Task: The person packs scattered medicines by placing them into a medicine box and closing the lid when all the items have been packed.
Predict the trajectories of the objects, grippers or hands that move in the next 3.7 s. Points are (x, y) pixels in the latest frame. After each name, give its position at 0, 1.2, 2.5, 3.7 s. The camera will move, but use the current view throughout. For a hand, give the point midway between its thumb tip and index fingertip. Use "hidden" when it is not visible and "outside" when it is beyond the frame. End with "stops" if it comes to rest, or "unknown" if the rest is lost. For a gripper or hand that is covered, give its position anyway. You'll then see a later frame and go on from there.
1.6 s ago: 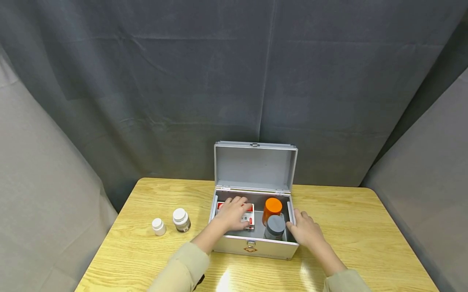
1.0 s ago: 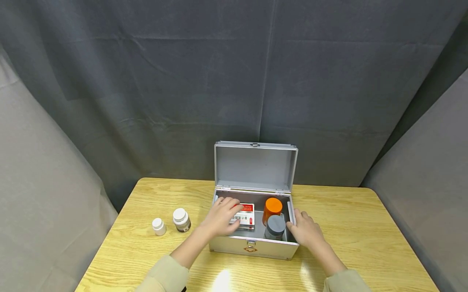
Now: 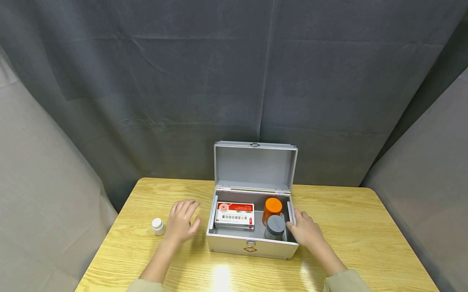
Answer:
larger white-capped medicine bottle with dark label: hidden (183, 220) (187, 216) (212, 201)
left hand: (207, 208) (194, 211) (196, 206) (222, 194)

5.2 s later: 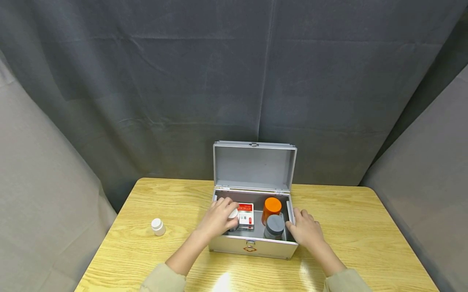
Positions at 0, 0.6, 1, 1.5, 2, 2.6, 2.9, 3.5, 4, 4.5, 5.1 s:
larger white-capped medicine bottle with dark label: (232, 218) (231, 222) (229, 224) (229, 226) stops
left hand: (245, 211) (243, 215) (241, 217) (240, 223) (240, 226) (242, 226) (242, 227) (244, 222) (243, 207) (225, 199) (205, 198)

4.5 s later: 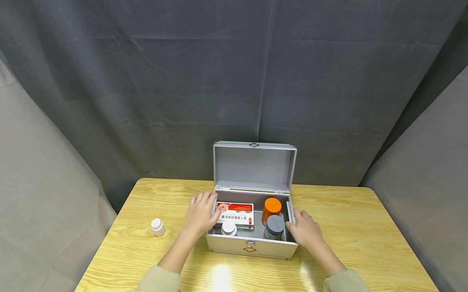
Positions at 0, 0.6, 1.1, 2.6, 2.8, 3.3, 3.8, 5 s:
small white pill bottle: (158, 227) (158, 227) (158, 227) (159, 225) (159, 225) (158, 226) (159, 226) (173, 209)
left hand: (225, 200) (205, 198) (190, 204) (169, 218) (168, 219) (168, 221) (169, 221) (183, 205)

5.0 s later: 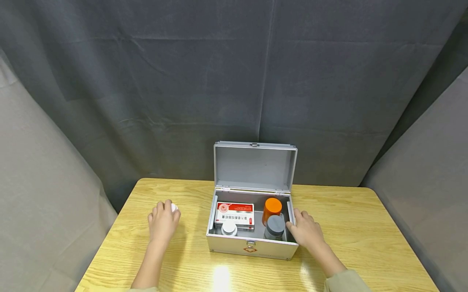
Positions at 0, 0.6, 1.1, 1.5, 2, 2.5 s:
small white pill bottle: (173, 209) (190, 200) (210, 198) (225, 201) (238, 209) (246, 217)
left hand: (183, 205) (200, 197) (218, 196) (233, 198) (246, 206) (254, 214)

